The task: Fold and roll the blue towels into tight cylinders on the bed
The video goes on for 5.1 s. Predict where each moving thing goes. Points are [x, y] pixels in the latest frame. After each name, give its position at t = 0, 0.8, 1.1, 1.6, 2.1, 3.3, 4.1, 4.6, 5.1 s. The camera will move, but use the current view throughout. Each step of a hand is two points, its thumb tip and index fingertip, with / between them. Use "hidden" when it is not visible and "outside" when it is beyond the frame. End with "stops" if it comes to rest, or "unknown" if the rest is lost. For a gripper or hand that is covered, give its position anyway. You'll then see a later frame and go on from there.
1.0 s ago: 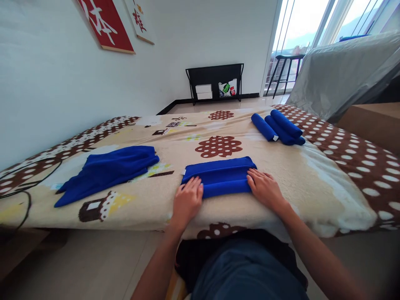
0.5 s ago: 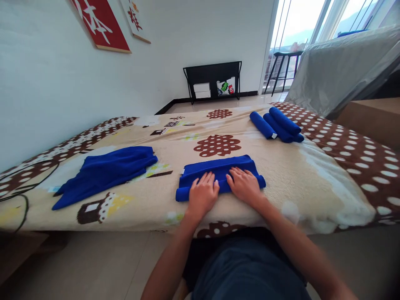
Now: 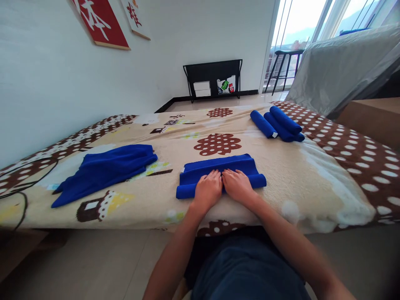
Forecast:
left hand: [218, 179]/[219, 174] [202, 180]/[201, 174] [213, 178]/[214, 173] [204, 179]/[205, 174] [190, 176]/[189, 170] [196, 191]/[203, 183] [217, 185]/[219, 180] [216, 179]/[217, 173] [198, 179]/[194, 173]
right hand: [225, 176]/[223, 176] [239, 169]/[239, 167] [231, 173]/[229, 171] [235, 171]/[234, 167] [250, 164]/[248, 157] [248, 184]/[237, 176] [227, 185]/[224, 176] [228, 177]/[226, 172] [242, 169]/[244, 163]

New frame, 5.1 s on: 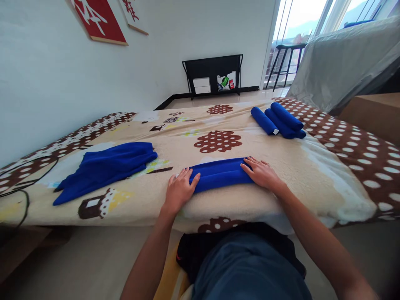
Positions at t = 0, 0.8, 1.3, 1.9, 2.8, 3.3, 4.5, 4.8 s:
left hand: [198, 177]/[194, 171] [210, 173]/[209, 168] [206, 172]/[208, 168] [194, 168]/[191, 168] [196, 172]/[199, 166] [185, 198]/[193, 186] [198, 196]/[205, 178] [191, 191]/[199, 179]
right hand: [242, 167]/[244, 161] [235, 165]/[236, 167] [236, 163]/[237, 162] [245, 158]/[245, 156] [241, 165]/[237, 159] [261, 180]/[252, 172] [253, 186]/[242, 169] [253, 179]/[241, 170]

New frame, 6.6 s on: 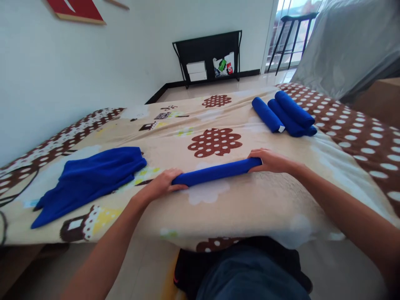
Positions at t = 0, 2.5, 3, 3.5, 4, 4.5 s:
blue towel: [216, 172] [247, 106] [255, 117] stops
blue towel: [94, 178] [94, 178] [92, 181] [120, 164] [207, 184] [221, 182]
left hand: [187, 188]/[185, 180] [134, 191]/[138, 184] [119, 169]/[118, 169] [116, 118]/[116, 115] [214, 169]/[219, 156] [213, 164]/[212, 160]
right hand: [248, 173]/[249, 165] [261, 127]/[255, 125] [275, 135]/[267, 125] [230, 151]/[225, 143] [225, 166]/[222, 165] [245, 143]/[237, 139]

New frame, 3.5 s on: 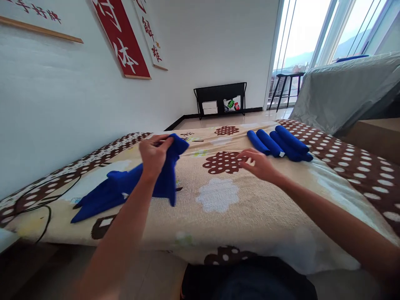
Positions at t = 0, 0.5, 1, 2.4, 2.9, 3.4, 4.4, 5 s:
blue towel: [156, 171] [223, 189] [234, 189] [209, 202] [222, 205] [234, 208] [238, 193] [241, 201]
left hand: [173, 137]/[170, 136] [235, 164]/[236, 158] [232, 165]/[230, 165] unknown
right hand: [241, 163]/[237, 158] [239, 167]/[237, 168] [251, 153]/[247, 152] [359, 152]/[361, 144] unknown

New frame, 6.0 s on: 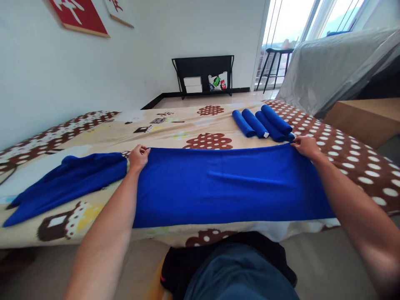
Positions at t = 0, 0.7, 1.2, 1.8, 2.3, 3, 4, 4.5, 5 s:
left hand: [150, 150]/[147, 151] [148, 153]/[145, 154] [163, 152]/[164, 147] [192, 156]/[191, 149] [162, 158]/[158, 153] [166, 156]/[163, 152] [157, 159]/[152, 154] [155, 159]/[151, 154] [116, 226]/[113, 205]
right hand: [291, 145]/[292, 143] [284, 142]/[288, 144] [281, 140]/[282, 140] [254, 151]/[251, 145] [278, 147]/[279, 143] [274, 146]/[276, 146] [276, 147]/[276, 144] [279, 147]/[283, 144] [325, 198]/[317, 179]

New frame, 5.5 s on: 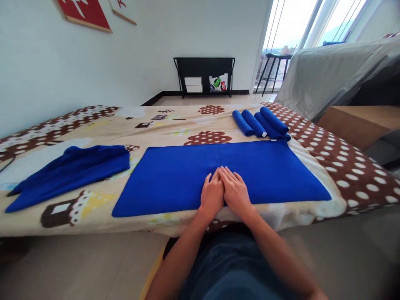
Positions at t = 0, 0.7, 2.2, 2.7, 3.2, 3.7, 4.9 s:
left hand: [223, 183]/[230, 167] [135, 194]/[137, 177] [194, 151]/[191, 144] [167, 151]/[161, 146] [158, 152]/[150, 148] [124, 213]/[123, 191] [216, 145]/[217, 144]
right hand: [224, 183]/[216, 166] [291, 182]/[289, 170] [245, 149]/[243, 144] [273, 147]/[272, 143] [277, 146]/[279, 142] [313, 185]/[308, 172] [238, 214]/[233, 207]

